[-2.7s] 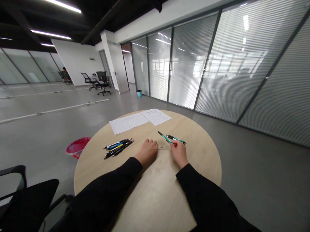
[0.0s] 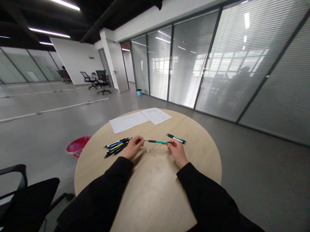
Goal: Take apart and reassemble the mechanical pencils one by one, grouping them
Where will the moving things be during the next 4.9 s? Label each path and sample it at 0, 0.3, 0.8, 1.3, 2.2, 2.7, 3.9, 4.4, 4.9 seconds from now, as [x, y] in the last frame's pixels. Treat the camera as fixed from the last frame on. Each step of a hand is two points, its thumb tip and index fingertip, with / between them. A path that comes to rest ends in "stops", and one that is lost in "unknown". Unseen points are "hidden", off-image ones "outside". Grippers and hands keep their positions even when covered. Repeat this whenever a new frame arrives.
green mechanical pencil with black grip: [159, 142] [157, 144] [155, 145] [154, 146] [154, 147] [154, 146] [154, 146] [154, 146] [159, 141]
right hand: [168, 143]/[167, 142] [165, 147]/[164, 145] [162, 151]/[159, 151] [162, 152]/[159, 151] [161, 152]/[159, 153] [162, 151]/[159, 152] [161, 151]/[159, 152] [161, 152]/[159, 151] [165, 148]/[163, 147]

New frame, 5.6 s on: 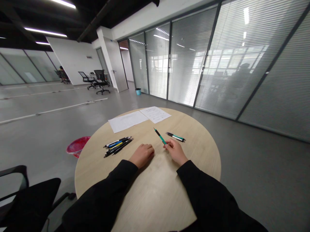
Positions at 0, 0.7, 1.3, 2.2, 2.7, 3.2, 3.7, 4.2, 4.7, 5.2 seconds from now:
green mechanical pencil with black grip: [162, 139] [157, 145] stops
small metal spring: [148, 147] [143, 140] [144, 141] hidden hidden hidden hidden hidden hidden hidden
silver pencil tip cone: [145, 150] [145, 150] [145, 150] [145, 150] [145, 150] [145, 150] [145, 150] [145, 150] [143, 146] [141, 142]
left hand: [154, 153]/[153, 155] [142, 140]/[142, 139] [143, 140]/[142, 140] [147, 144]/[146, 142] [145, 142]/[144, 144] [145, 141]/[143, 144] [146, 142]/[144, 144] [145, 142]/[146, 143] [147, 149]/[144, 152] [141, 140]/[140, 145]
right hand: [166, 145]/[164, 144] [165, 149]/[162, 149] stops

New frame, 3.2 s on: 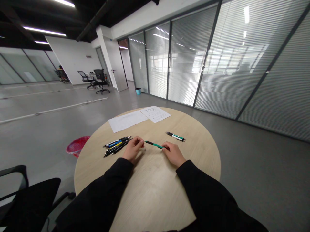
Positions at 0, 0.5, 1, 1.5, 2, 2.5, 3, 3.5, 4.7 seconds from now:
silver pencil tip cone: [145, 150] [145, 150] [145, 150] [143, 146] [141, 142] [141, 141] [143, 143] stops
left hand: [145, 141]/[143, 143] [145, 142]/[143, 144] [145, 142]/[145, 143] [147, 148]/[144, 151] [141, 140]/[140, 144] [142, 139]/[140, 144] [143, 140]/[141, 146] [144, 141]/[142, 146] [146, 143]/[143, 147]

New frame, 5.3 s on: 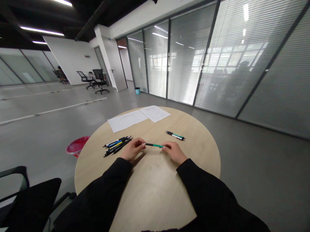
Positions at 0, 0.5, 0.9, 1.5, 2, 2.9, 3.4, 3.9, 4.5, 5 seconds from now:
left hand: [147, 145]/[145, 145] [147, 145]/[145, 144] [146, 145]/[145, 144] [145, 141]/[145, 144] [146, 143]/[144, 151] [147, 145]/[143, 152] [148, 148]/[146, 152] [149, 148]/[148, 148] [148, 147]/[146, 149] [146, 143]/[145, 152]
right hand: [163, 148]/[161, 148] [162, 147]/[163, 144] [162, 145]/[162, 144] [163, 143]/[163, 144] [163, 144]/[162, 144] [163, 142]/[163, 144] stops

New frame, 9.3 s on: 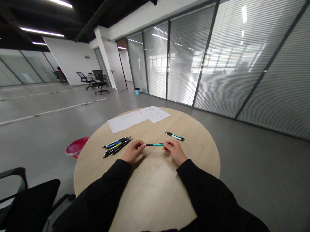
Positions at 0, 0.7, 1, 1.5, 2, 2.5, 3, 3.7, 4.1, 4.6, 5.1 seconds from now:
green mechanical pencil with black grip: [155, 145] [150, 147] [148, 148] [149, 149] [148, 149] [149, 149] [149, 149] [147, 148] [152, 146] [167, 139] [175, 138]
silver pencil tip cone: hidden [145, 135] [146, 135] [148, 136] [146, 136] [147, 136] [147, 136] [142, 136] [149, 136] [157, 136] [166, 134]
left hand: [147, 145]/[144, 148] [148, 141]/[149, 140] [148, 141]/[147, 142] [149, 143]/[149, 144] [149, 143]/[147, 143] [150, 144]/[148, 144] [150, 143]/[148, 144] [147, 142]/[144, 140] [144, 140]/[142, 141] [145, 141]/[143, 144] [146, 142]/[143, 145]
right hand: [163, 143]/[163, 146] [153, 156]/[149, 149] [150, 164]/[145, 158] [150, 165]/[148, 162] [150, 164]/[147, 161] [150, 164]/[148, 162] [150, 164]/[148, 162] [153, 162]/[148, 159] [161, 151]/[157, 149] [175, 143]/[175, 142] [183, 144]/[183, 143]

